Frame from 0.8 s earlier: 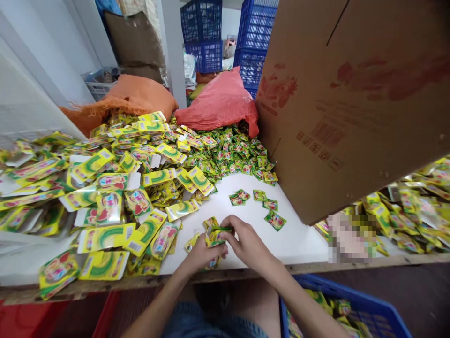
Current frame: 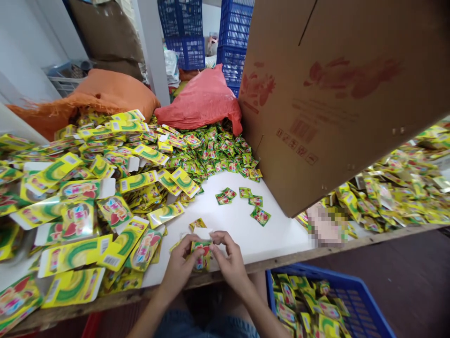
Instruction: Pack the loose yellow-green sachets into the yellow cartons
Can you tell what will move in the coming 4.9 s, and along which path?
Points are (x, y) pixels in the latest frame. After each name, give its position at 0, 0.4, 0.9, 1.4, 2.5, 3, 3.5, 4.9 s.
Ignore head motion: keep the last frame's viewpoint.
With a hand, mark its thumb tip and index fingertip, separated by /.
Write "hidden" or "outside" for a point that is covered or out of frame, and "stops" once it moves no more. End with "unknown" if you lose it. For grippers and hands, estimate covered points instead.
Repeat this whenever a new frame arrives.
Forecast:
left hand: (202, 247)/(201, 242) (198, 244)/(197, 232) (202, 245)/(204, 242) (200, 253)/(200, 237) (200, 248)/(203, 244) stops
right hand: (213, 245)/(211, 237) (213, 241)/(209, 236) (210, 242)/(206, 241) (217, 247)/(211, 245) (311, 222)/(324, 215) (257, 224)/(258, 216) (235, 229)/(233, 225) (260, 227)/(257, 223)

